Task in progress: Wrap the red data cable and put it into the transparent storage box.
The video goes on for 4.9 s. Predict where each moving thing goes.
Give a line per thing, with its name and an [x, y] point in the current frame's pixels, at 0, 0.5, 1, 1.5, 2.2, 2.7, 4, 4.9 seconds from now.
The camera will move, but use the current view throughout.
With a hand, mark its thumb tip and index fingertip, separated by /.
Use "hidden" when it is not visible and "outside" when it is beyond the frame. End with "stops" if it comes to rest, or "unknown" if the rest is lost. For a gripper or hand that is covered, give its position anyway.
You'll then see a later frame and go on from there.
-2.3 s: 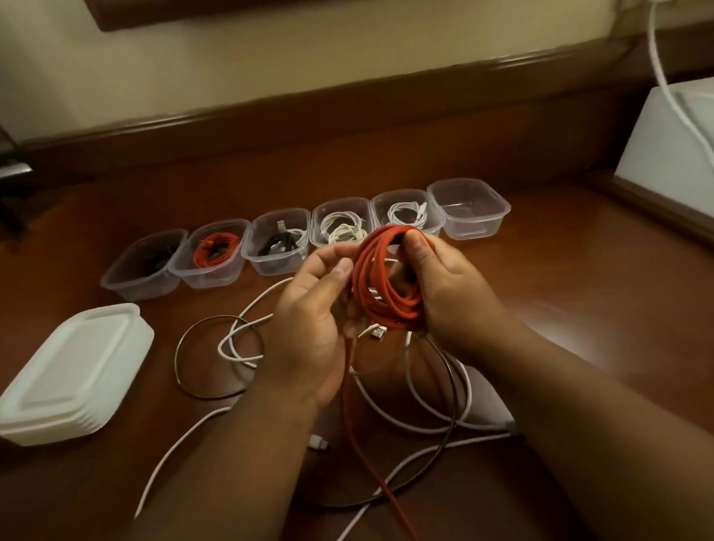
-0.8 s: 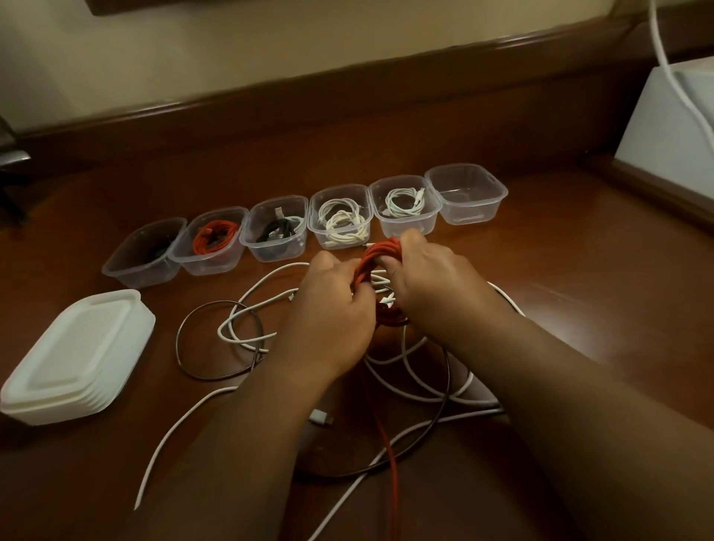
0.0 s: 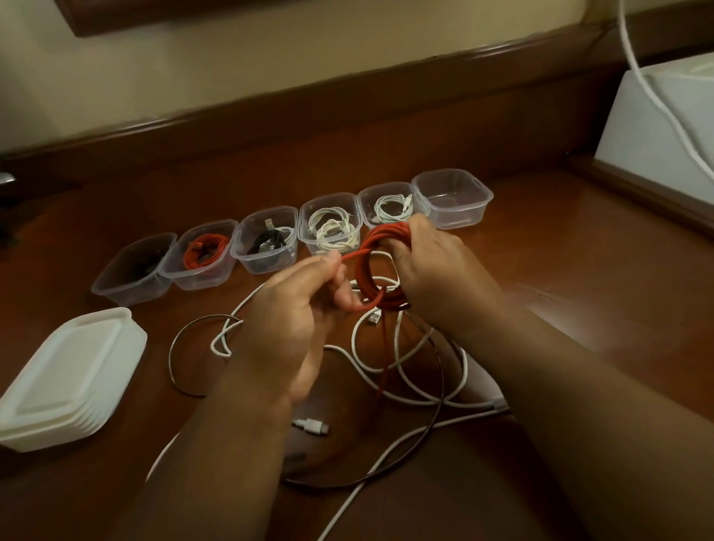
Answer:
red data cable: [385, 263] [410, 233] [392, 241] [389, 245] [375, 257] [363, 275] [413, 211] [367, 231]
left hand: [337, 252]/[344, 281] [321, 255]/[342, 255] [362, 272]/[378, 269] [344, 259]/[353, 249] [370, 274]/[371, 256] [377, 281]/[372, 249] [394, 286]/[421, 279] [342, 267]/[350, 257]
right hand: [381, 236]/[392, 241] [422, 202]/[413, 220] [402, 209]/[364, 247] [407, 210]/[379, 234] [387, 228]/[378, 232] [371, 243]/[367, 251] [437, 188]/[390, 217] [380, 234]/[349, 246]

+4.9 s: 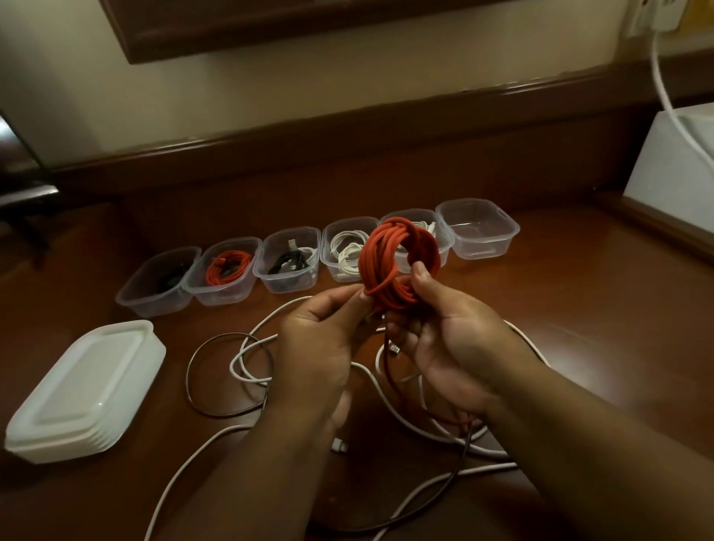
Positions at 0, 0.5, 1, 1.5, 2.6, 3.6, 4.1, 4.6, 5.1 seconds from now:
red data cable: [398, 263] [386, 273] [381, 282] [369, 295] [400, 281] [401, 247] stops
left hand: [372, 299]/[380, 290] [393, 294]/[388, 278] [376, 288]/[401, 289] [381, 313]/[396, 313] [371, 302]/[356, 278] [382, 280]/[378, 276] [381, 277]/[393, 274] [381, 288]/[383, 265] [366, 296]/[384, 279]
right hand: [410, 267]/[378, 276] [390, 294]/[372, 290] [376, 294]/[369, 297] [359, 343]/[362, 314] [406, 270]/[409, 276] [430, 260]/[396, 261] [410, 272]/[390, 270] [414, 274]/[387, 271] [399, 294]/[385, 276]

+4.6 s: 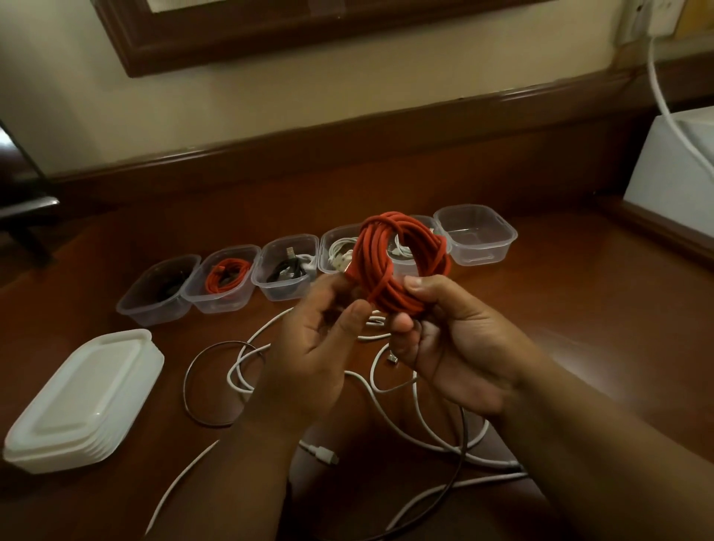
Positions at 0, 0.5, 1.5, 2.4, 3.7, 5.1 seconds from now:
red data cable: [398, 261] [394, 261] [365, 296] [392, 309] [399, 272] [384, 281]
left hand: [372, 300]/[374, 276] [359, 307]/[377, 289] [363, 301]/[386, 303] [385, 333]/[375, 321] [370, 299]/[387, 301] [348, 300]/[364, 290]
right hand: [404, 285]/[377, 283] [389, 305]/[376, 287] [381, 292]/[370, 305] [391, 298]/[400, 301] [416, 266]/[373, 282] [402, 277]/[384, 289]

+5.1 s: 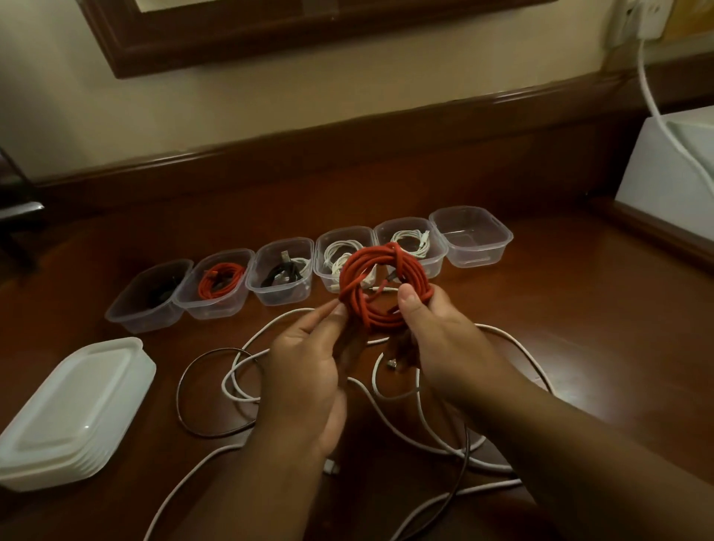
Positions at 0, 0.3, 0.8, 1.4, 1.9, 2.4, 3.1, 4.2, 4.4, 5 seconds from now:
red data cable: [383, 286] [379, 292] [368, 319] [363, 322] [364, 325] [364, 332] [340, 318] [383, 394] stops
left hand: [347, 305]/[363, 295] [360, 310]/[364, 297] [345, 312]/[384, 309] [375, 321]/[369, 295] [382, 316]/[393, 309] [395, 337]/[405, 328] [354, 311]/[341, 302] [369, 368]/[371, 358] [369, 343]/[373, 346] [374, 350]/[372, 348]
right hand: [401, 282]/[383, 293] [391, 284]/[377, 298] [379, 310]/[371, 314] [378, 312]/[363, 320] [375, 312]/[366, 311] [381, 320]/[372, 334] [342, 350]/[359, 290] [372, 357]/[374, 349] [374, 345]/[372, 337] [372, 346]/[358, 339]

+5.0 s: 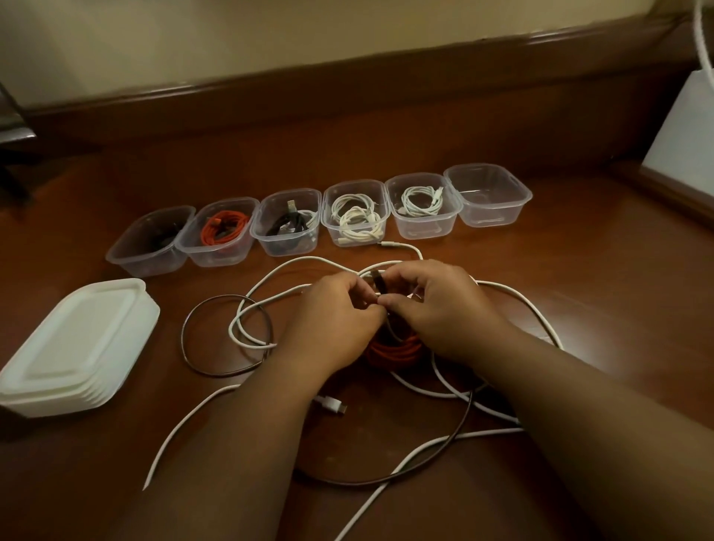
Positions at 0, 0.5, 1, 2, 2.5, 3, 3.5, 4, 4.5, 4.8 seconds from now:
red data cable: [393, 339] [390, 312] [404, 308] [391, 323] [391, 324] [398, 326] [397, 321] [380, 310] [437, 286] [528, 200]
left hand: [383, 300]/[380, 297] [373, 284]/[381, 295] [393, 292]/[389, 278] [390, 297]/[394, 283] [360, 289]/[388, 291] [364, 296]/[385, 289] [364, 269]/[388, 273] [333, 256]/[357, 251] [377, 231]/[397, 226] [428, 205]/[434, 196]
right hand: [381, 295]/[368, 286] [378, 294]/[385, 304] [385, 280]/[391, 296] [385, 320]/[386, 312] [383, 312]/[389, 322] [378, 308]/[387, 317] [390, 311]/[399, 300] [383, 288]/[366, 270] [426, 261]/[413, 262] [533, 197]/[517, 195]

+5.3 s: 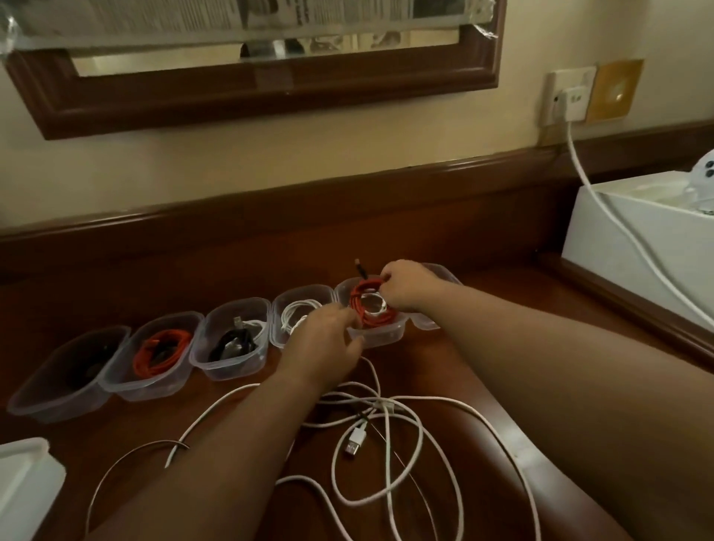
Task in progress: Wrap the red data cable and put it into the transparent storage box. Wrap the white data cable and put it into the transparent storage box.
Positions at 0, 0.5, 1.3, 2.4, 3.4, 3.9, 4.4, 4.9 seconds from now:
red data cable: [373, 301] [368, 312] [371, 317] [369, 362] stops
white data cable: [218, 411] [218, 411] [218, 411] [218, 411] [303, 339] [268, 314] [279, 293] [298, 401]
left hand: [362, 331]/[361, 321] [361, 325]/[359, 325] [362, 321]/[359, 321] [316, 449]/[314, 414] [279, 401]/[276, 416] [186, 340]/[194, 352] [254, 338]/[248, 337] [252, 476]/[254, 494]
right hand: [384, 286]/[380, 288] [371, 293]/[374, 281] [379, 315]/[365, 300] [394, 362]/[379, 336] [335, 307]/[337, 337] [363, 339]/[379, 363] [257, 338]/[248, 316] [248, 150]/[242, 255]

